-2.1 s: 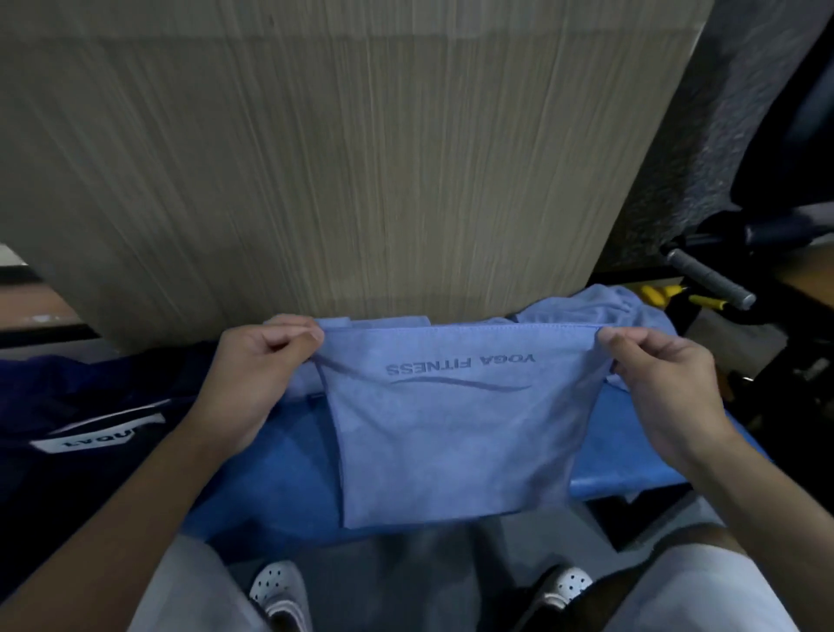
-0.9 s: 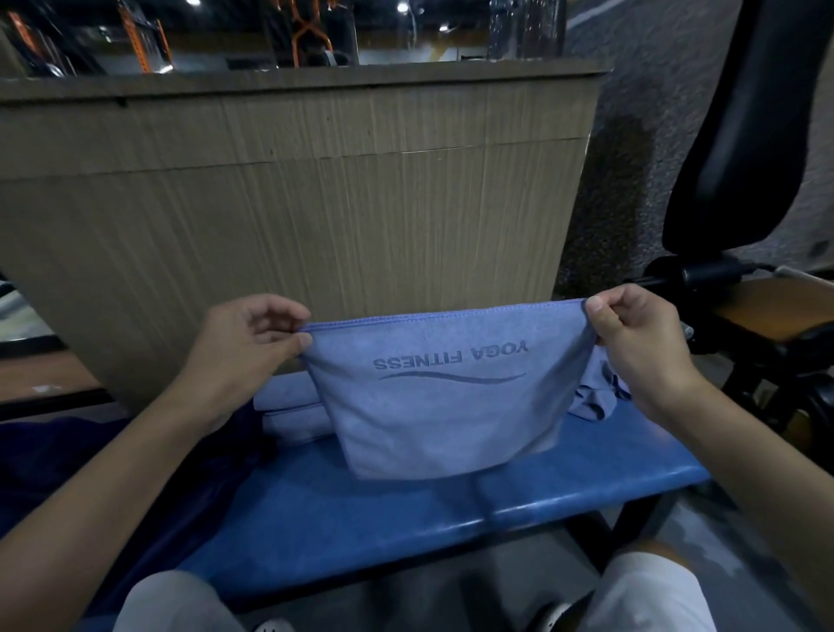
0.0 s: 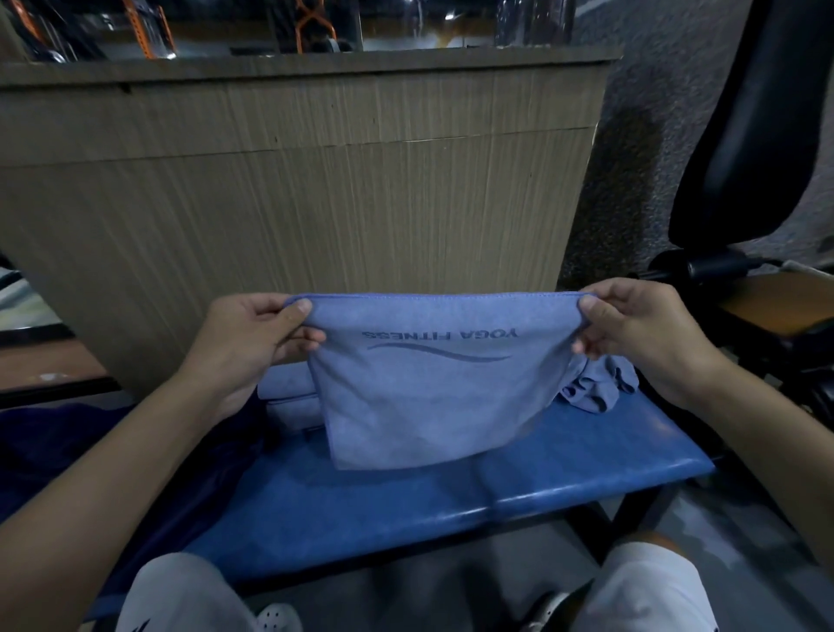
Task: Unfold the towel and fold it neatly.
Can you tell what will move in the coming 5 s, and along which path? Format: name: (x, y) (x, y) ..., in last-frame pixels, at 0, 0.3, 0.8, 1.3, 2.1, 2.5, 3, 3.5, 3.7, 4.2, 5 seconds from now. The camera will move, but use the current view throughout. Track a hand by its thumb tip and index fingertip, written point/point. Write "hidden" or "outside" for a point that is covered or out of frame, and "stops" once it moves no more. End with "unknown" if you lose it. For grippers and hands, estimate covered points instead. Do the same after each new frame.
blue Yoga Fitness towel: (440, 375) (445, 396) (430, 358) (433, 473) (427, 364) (416, 314) (436, 485) (435, 480) (433, 476) (432, 459) (432, 463)
left hand: (307, 303)/(317, 309) (311, 328)/(323, 339) (314, 306)/(318, 315) (332, 503)/(334, 504) (333, 314)/(333, 320) (315, 289)/(325, 297) (333, 528)/(332, 541) (339, 491)/(340, 500) (335, 471)/(335, 484) (346, 430)/(348, 441) (362, 455)/(355, 444)
right hand: (582, 301)/(575, 310) (579, 315)/(577, 327) (548, 295)/(547, 302) (544, 503)/(547, 510) (523, 317)/(524, 320) (528, 285)/(529, 291) (554, 521)/(564, 532) (539, 477)/(536, 484) (533, 460)/(532, 470) (509, 414)/(507, 424) (501, 445)/(513, 423)

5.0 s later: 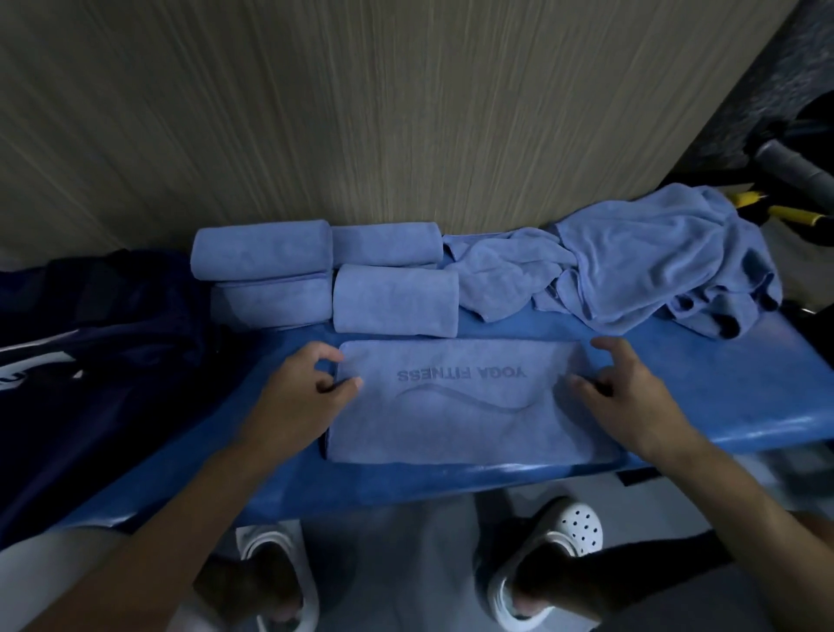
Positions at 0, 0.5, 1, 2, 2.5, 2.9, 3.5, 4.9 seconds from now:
rolled blue towel: (395, 301) (395, 301) (395, 301) (396, 281) (407, 285) (434, 277) (434, 300) (391, 290)
left hand: (359, 377)/(348, 361) (356, 375)/(357, 353) (419, 415)/(411, 352) (395, 330)/(402, 284) (401, 314)/(401, 261) (448, 322)/(439, 236) (455, 340)/(462, 277) (433, 409)/(428, 365)
right hand: (570, 376)/(589, 344) (582, 374)/(597, 347) (530, 395)/(534, 364) (424, 292)/(456, 266) (421, 300)/(442, 308) (453, 290)/(467, 284) (450, 305)/(459, 262) (530, 397)/(540, 375)

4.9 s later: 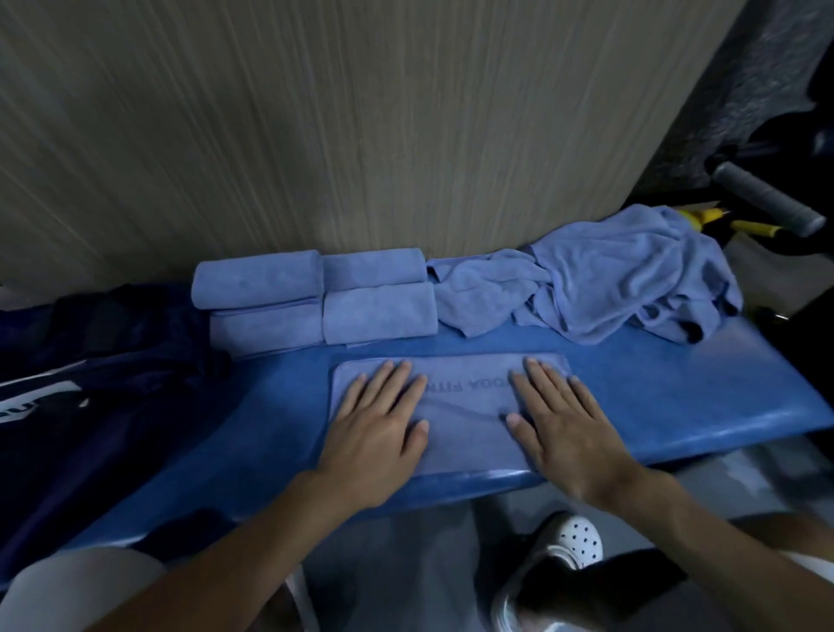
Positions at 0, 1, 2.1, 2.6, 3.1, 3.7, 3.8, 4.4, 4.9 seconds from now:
blue Yoga Fitness towel: (459, 414) (466, 429) (443, 442) (431, 436) (430, 439) (435, 455) (434, 455) (432, 449) (431, 426)
left hand: (422, 421)/(417, 381) (432, 444)/(419, 408) (399, 395)/(389, 377) (378, 371)/(378, 363) (382, 379)/(379, 367) (372, 409)/(364, 410) (370, 409)/(362, 410) (403, 405)/(389, 365) (396, 396)/(389, 352)
right hand: (512, 405)/(523, 386) (538, 397)/(564, 370) (487, 391)/(495, 390) (464, 367)/(467, 359) (457, 368)/(462, 349) (493, 402)/(473, 395) (494, 404)/(472, 394) (465, 408)/(468, 345) (458, 394)/(465, 355)

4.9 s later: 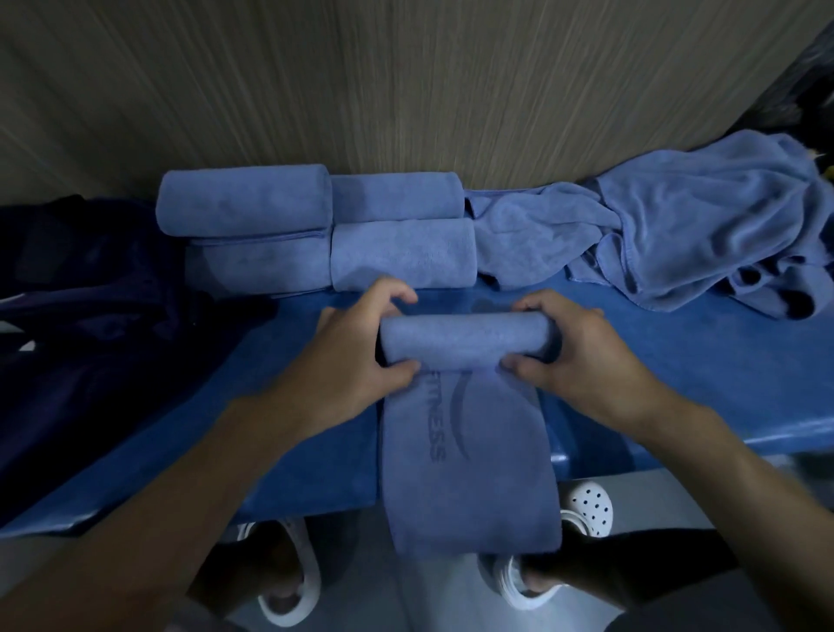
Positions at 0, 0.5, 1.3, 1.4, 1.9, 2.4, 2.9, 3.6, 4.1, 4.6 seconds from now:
blue Yoga Fitness towel: (467, 410) (460, 414) (463, 358) (464, 365) (474, 398) (461, 295) (403, 196) (414, 200) (392, 203) (392, 203)
blue Yoga Fitness towel: (641, 228) (641, 228) (641, 228) (641, 228) (641, 228) (641, 228) (641, 228) (641, 228) (641, 228) (687, 227)
left hand: (420, 365)/(415, 309) (434, 364)/(413, 359) (424, 359)/(427, 321) (431, 380)/(429, 338) (457, 423)/(451, 358) (433, 310)/(419, 242) (329, 200)/(313, 142) (379, 179)/(364, 165) (669, 205)/(649, 205) (740, 238)/(723, 219)
right hand: (498, 367)/(511, 318) (495, 399)/(513, 371) (502, 356)/(506, 309) (506, 371)/(511, 327) (499, 421)/(516, 361) (495, 301)/(537, 256) (430, 177)/(458, 165) (440, 196)/(459, 162) (783, 233)/(778, 215) (819, 248)/(808, 267)

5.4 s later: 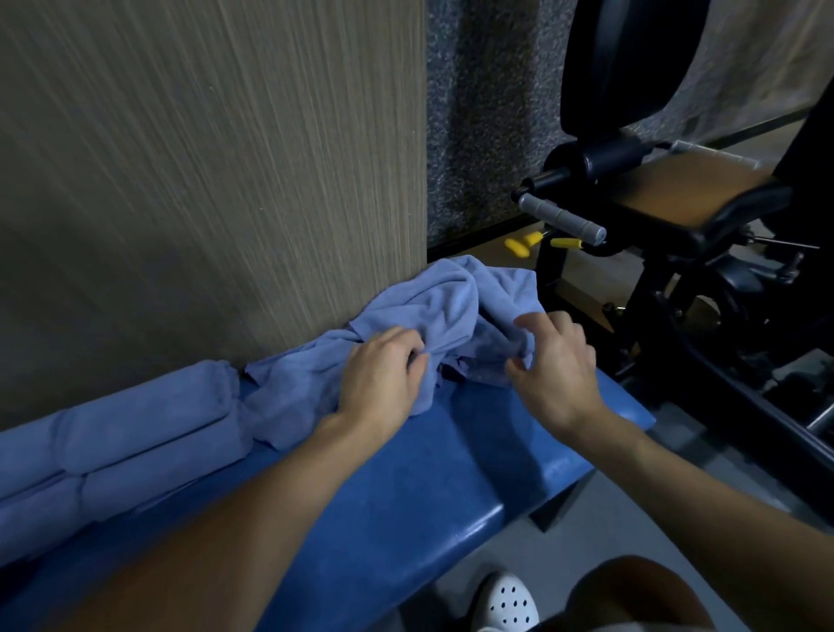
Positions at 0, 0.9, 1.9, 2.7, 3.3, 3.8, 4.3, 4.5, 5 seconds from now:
blue Yoga Fitness towel: (410, 332) (366, 465) (388, 472) (335, 421) (214, 443) (198, 488) (210, 464) (188, 451) (192, 468)
left hand: (418, 354)/(413, 363) (332, 412)/(330, 413) (317, 454)/(302, 474) (46, 347)/(38, 381) outside outside outside outside outside
right hand: (515, 357)/(517, 324) (405, 439)/(414, 400) (503, 424)/(497, 400) (457, 314)/(447, 306) (331, 335)/(325, 247) (338, 322)/(321, 339) (324, 321)/(307, 275) (297, 298)/(297, 311) (319, 289)/(334, 303)

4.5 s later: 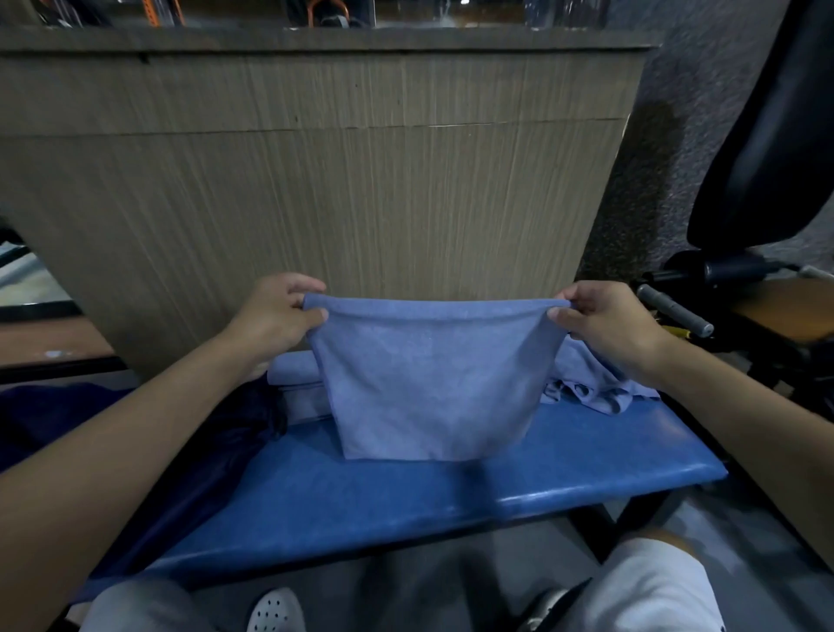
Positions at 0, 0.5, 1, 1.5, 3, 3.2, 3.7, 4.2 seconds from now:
blue Yoga Fitness towel: (434, 378) (432, 387) (470, 395) (506, 305) (482, 474) (471, 488) (455, 490) (455, 492)
left hand: (324, 315)/(326, 289) (319, 309)/(321, 293) (356, 321)/(347, 318) (394, 252)/(399, 246) (450, 454)/(448, 447) (432, 471)/(429, 468) (402, 457)/(395, 448) (398, 465)/(393, 454)
right hand: (549, 310)/(550, 315) (569, 307)/(570, 314) (614, 331)/(617, 340) (636, 288)/(637, 280) (553, 458)/(544, 451) (541, 469)/(530, 461) (530, 457)/(527, 440) (532, 465)/(539, 459)

